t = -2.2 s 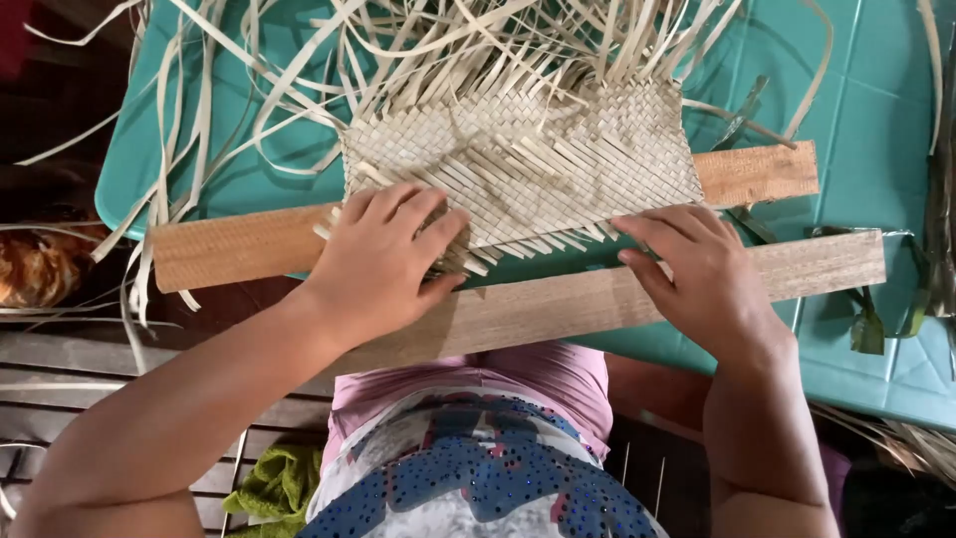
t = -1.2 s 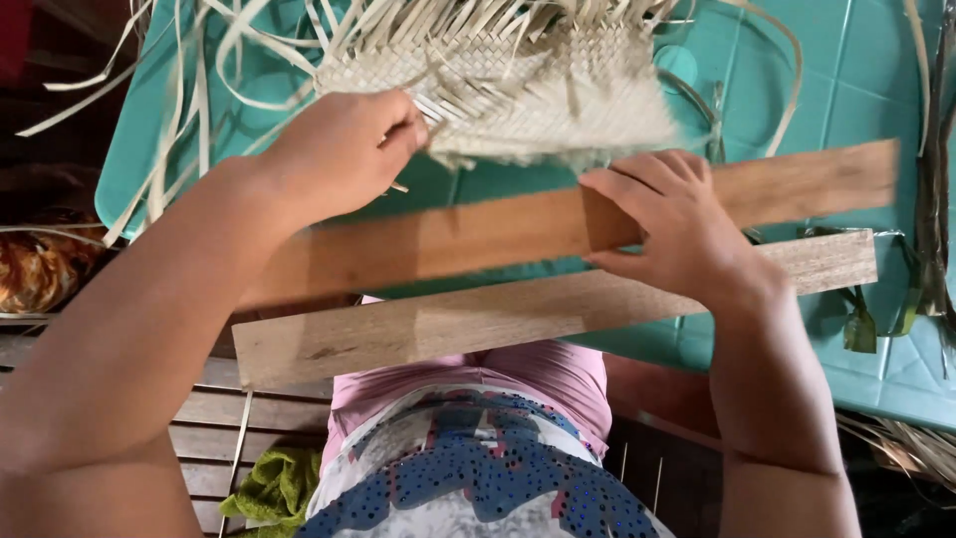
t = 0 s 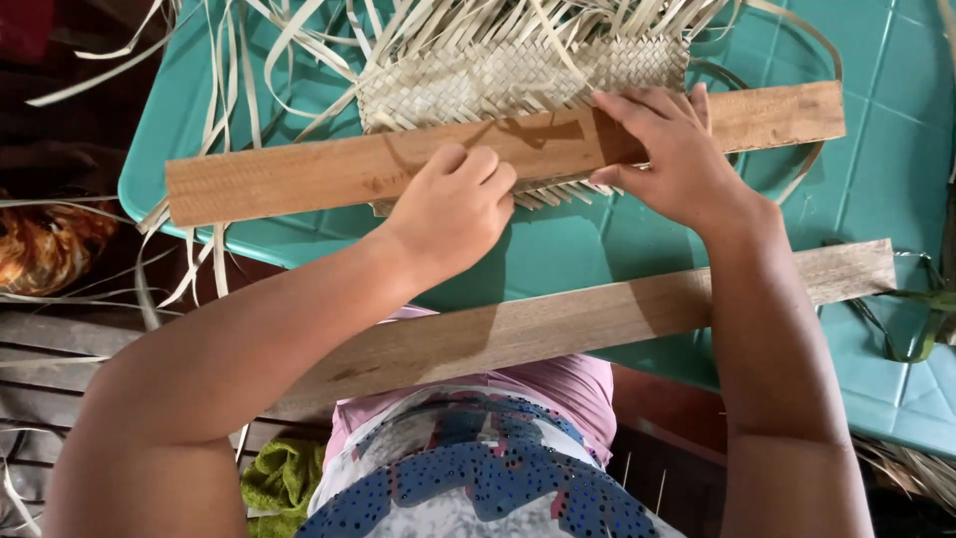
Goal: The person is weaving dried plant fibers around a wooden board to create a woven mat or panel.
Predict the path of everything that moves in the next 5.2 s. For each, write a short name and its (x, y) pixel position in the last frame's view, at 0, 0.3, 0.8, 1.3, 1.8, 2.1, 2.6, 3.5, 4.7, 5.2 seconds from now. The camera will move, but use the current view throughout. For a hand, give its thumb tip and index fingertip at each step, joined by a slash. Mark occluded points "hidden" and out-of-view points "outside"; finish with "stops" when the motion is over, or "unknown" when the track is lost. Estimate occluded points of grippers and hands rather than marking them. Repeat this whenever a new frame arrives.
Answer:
woven fiber mat with loose strands: (523, 105) (522, 112) (518, 133) (531, 130) (533, 112) (529, 113) (529, 113) (535, 89) (557, 93) (530, 98)
orange-brown wooden board: (511, 152) (522, 144) (488, 134) (492, 138) (480, 135) (492, 146) (494, 139) (473, 122) stops
left hand: (490, 187)/(484, 208) (502, 226)/(488, 234) (496, 249)/(475, 248) (428, 193)/(415, 120) (416, 190)/(408, 115) (421, 184)/(422, 125) (422, 179)/(423, 123) (440, 166)/(427, 180) (508, 148)/(494, 187) (552, 253)/(570, 167)
right hand: (595, 174)/(594, 95) (599, 172)/(600, 95) (578, 160)/(576, 82) (634, 163)/(657, 124) (614, 217)/(607, 188) (623, 194)/(635, 167) (613, 228)/(616, 136) (634, 120)/(644, 110) (616, 136)/(626, 108) (616, 128)/(622, 94)

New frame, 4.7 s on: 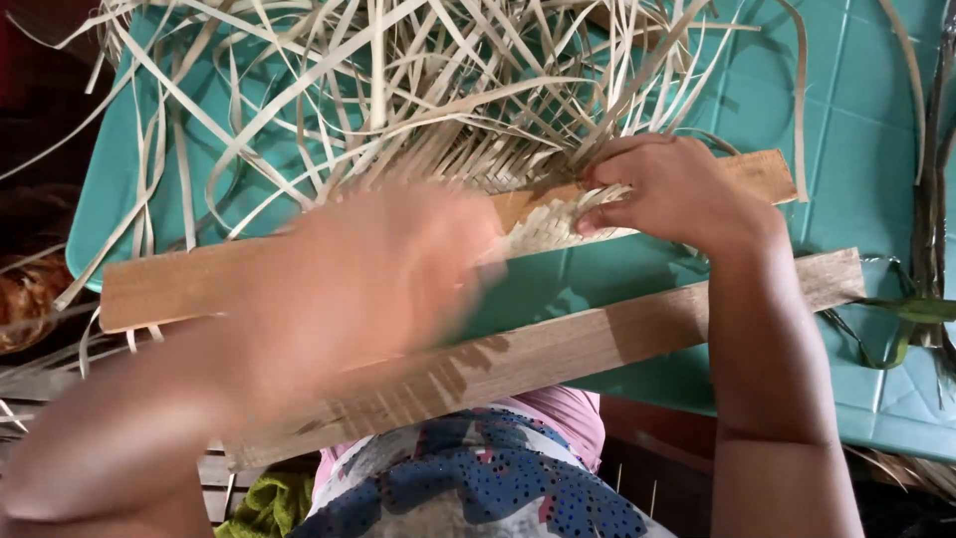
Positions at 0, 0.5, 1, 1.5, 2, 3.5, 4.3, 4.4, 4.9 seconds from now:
woven fiber mat with loose strands: (515, 202) (488, 211) (482, 205) (476, 221) (490, 217) (485, 208) (458, 186) (459, 192) (465, 198)
left hand: (468, 266)/(455, 313) (522, 348)/(535, 262) (533, 321)/(535, 245) (380, 190)/(433, 163) (482, 36)/(449, 62) (411, 313)/(456, 253) (379, 328)/(336, 173) (395, 337)/(362, 185) (398, 278)/(380, 187)
right hand: (580, 228)/(589, 192) (580, 215)/(585, 176) (535, 257)/(533, 210) (526, 261)/(532, 217) (527, 272)/(533, 225) (502, 250)/(537, 204) (507, 302)/(529, 207) (506, 296)/(524, 204) (509, 288)/(527, 200)

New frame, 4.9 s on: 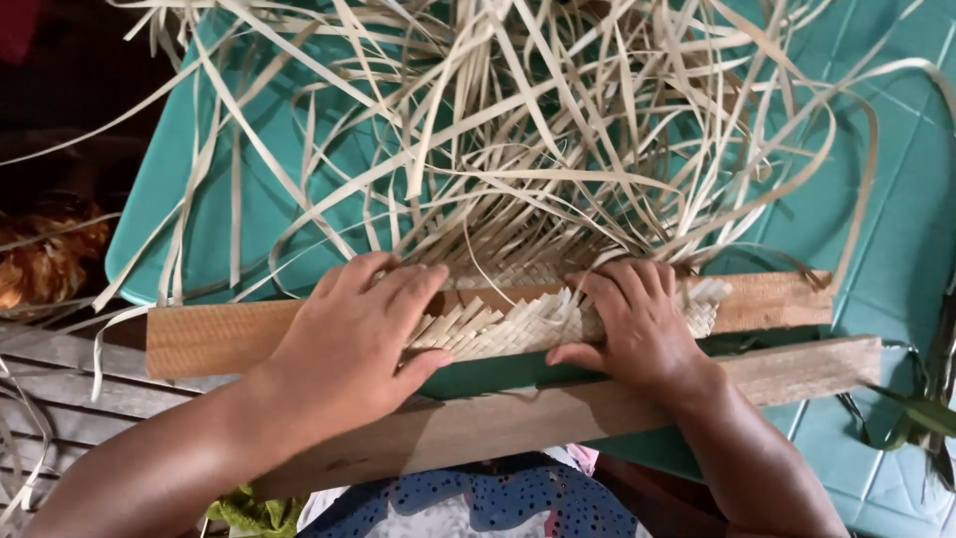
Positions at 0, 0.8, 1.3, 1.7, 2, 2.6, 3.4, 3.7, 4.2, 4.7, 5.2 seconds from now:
woven fiber mat with loose strands: (530, 299) (537, 332) (546, 336) (563, 354) (561, 345) (566, 332) (574, 308) stops
pale gray-brown wooden board: (568, 418) (568, 418) (568, 418) (568, 418) (584, 418) (572, 358) (565, 320) (566, 312) (576, 315) (573, 314) (571, 306)
left hand: (451, 359)/(442, 264) (521, 447)/(536, 355) (502, 401)/(540, 346) (511, 376)/(536, 346) (509, 356)/(537, 339) (510, 389)/(523, 328) (494, 376)/(525, 294) (533, 369)/(539, 282) (570, 391)/(549, 285) (482, 373)/(500, 302) (565, 274)/(566, 268)
right hand: (550, 366)/(578, 279) (560, 343)/(581, 278) (557, 338)/(578, 280) (594, 437)/(584, 396) (571, 463)/(582, 407) (579, 406)/(590, 342) (574, 371)/(589, 295) (571, 366)/(587, 291) (586, 367)/(589, 293) (589, 355)/(589, 289) (564, 365)/(598, 288)

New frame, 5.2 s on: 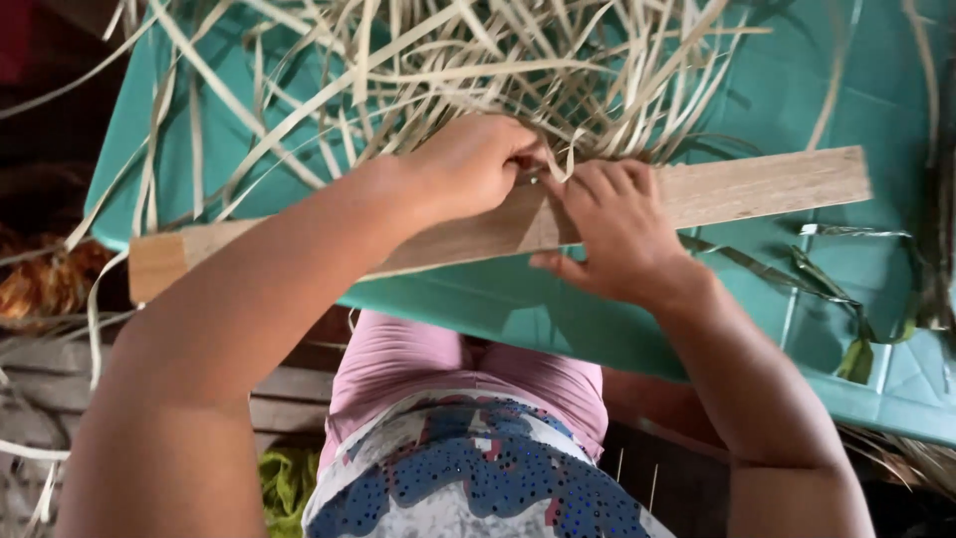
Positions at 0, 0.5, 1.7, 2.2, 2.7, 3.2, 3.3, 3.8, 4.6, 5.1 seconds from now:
pale gray-brown wooden board: (538, 217) (539, 212) (547, 218) (473, 244) (437, 238) (417, 238) (445, 235) (447, 232) (467, 228) (474, 227)
left hand: (518, 168)/(519, 166) (531, 183)/(531, 166) (750, 71)/(775, 64) (227, 336)/(145, 216) (259, 314)/(195, 228) (224, 316)/(154, 220) (293, 321)/(228, 225) (389, 290)/(376, 212) (471, 285)/(455, 191) (459, 279)/(454, 201)
right hand: (534, 267)/(554, 183) (538, 273)/(547, 176) (535, 270)/(542, 196) (525, 281)/(548, 195) (509, 272)/(525, 181) (494, 274)/(507, 182) (493, 273)/(508, 180) (490, 276)/(503, 182) (488, 275)/(498, 185) (515, 271)/(494, 186)

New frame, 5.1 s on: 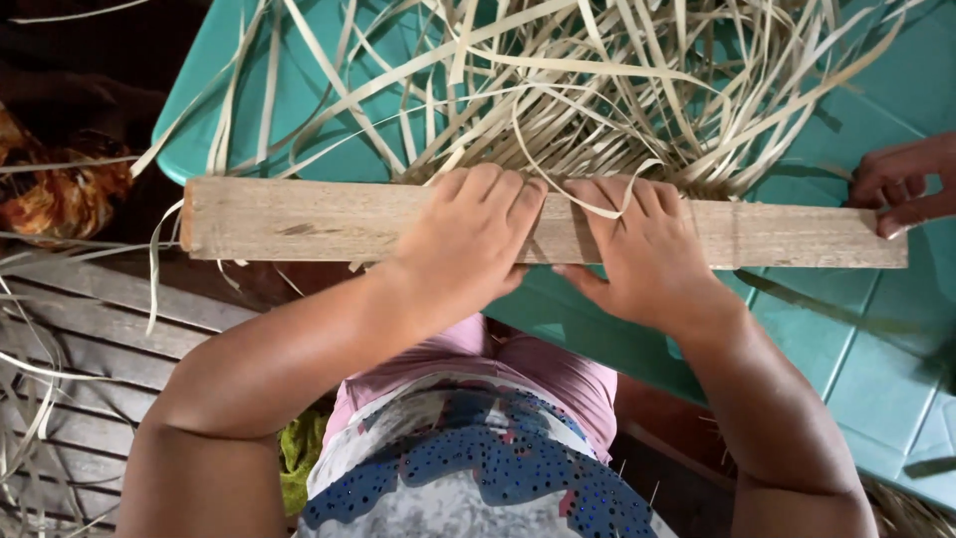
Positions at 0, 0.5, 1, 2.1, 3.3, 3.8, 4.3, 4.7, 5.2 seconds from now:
pale gray-brown wooden board: (550, 227) (560, 234) (556, 229) (569, 221) (618, 210) (576, 216) (594, 223) (582, 221) (583, 216)
green leaf tying strip: (807, 302) (807, 302) (807, 302) (807, 302) (807, 302) (807, 302) (807, 302) (783, 279) (777, 286)
left hand: (512, 275)/(529, 195) (540, 272)/(588, 229) (748, 252)/(755, 279) (726, 278)/(787, 197) (808, 100)/(794, 49) (785, 282)/(825, 190) (730, 271)/(864, 191) (723, 273)/(820, 192) (790, 274)/(780, 201)
right hand: (568, 275)/(570, 185) (588, 288)/(612, 225) (682, 297)/(688, 244) (746, 298)/(761, 306) (811, 177)/(789, 182) (767, 282)/(794, 204) (851, 288)/(894, 260) (772, 310)/(768, 285) (790, 318)/(793, 298)

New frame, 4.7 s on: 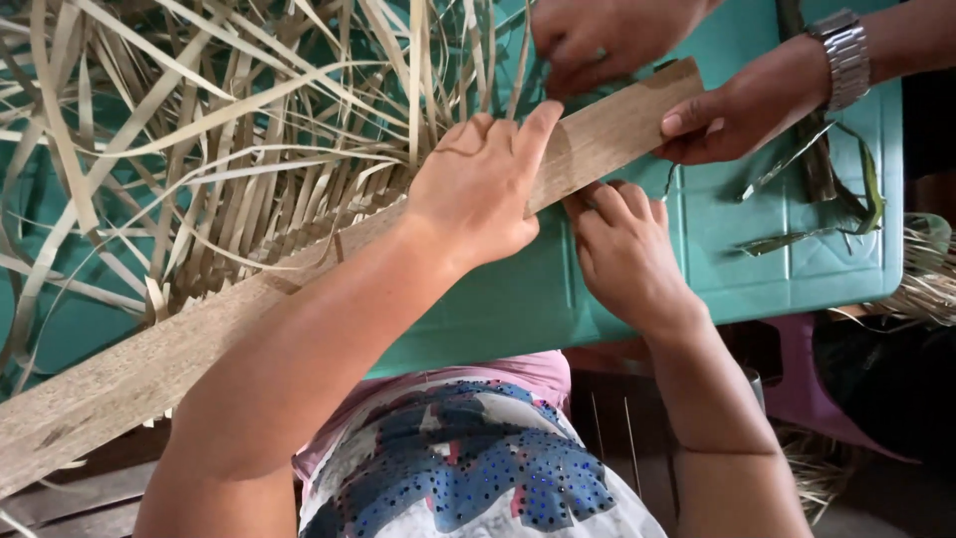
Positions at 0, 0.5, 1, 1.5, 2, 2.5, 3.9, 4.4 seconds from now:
pale gray-brown wooden board: (347, 257) (337, 256) (316, 276) stops
green leaf tying strip: (589, 191) (578, 206) (593, 131) (582, 121) (594, 92) (583, 117) (568, 125) (563, 141)
left hand: (527, 219)/(551, 105) (568, 197)/(534, 126) (557, 166)/(552, 124) (528, 100)/(534, 115) (562, 90)/(555, 96) (590, 131)/(577, 133) (580, 112)/(548, 127) (573, 87)/(535, 106)
right hand: (585, 230)/(573, 207) (594, 235)/(588, 214) (608, 119)/(589, 102) (591, 114)/(608, 115) (602, 107)/(605, 119) (595, 103)/(586, 107) (593, 154)/(570, 120) (555, 204)/(557, 200)

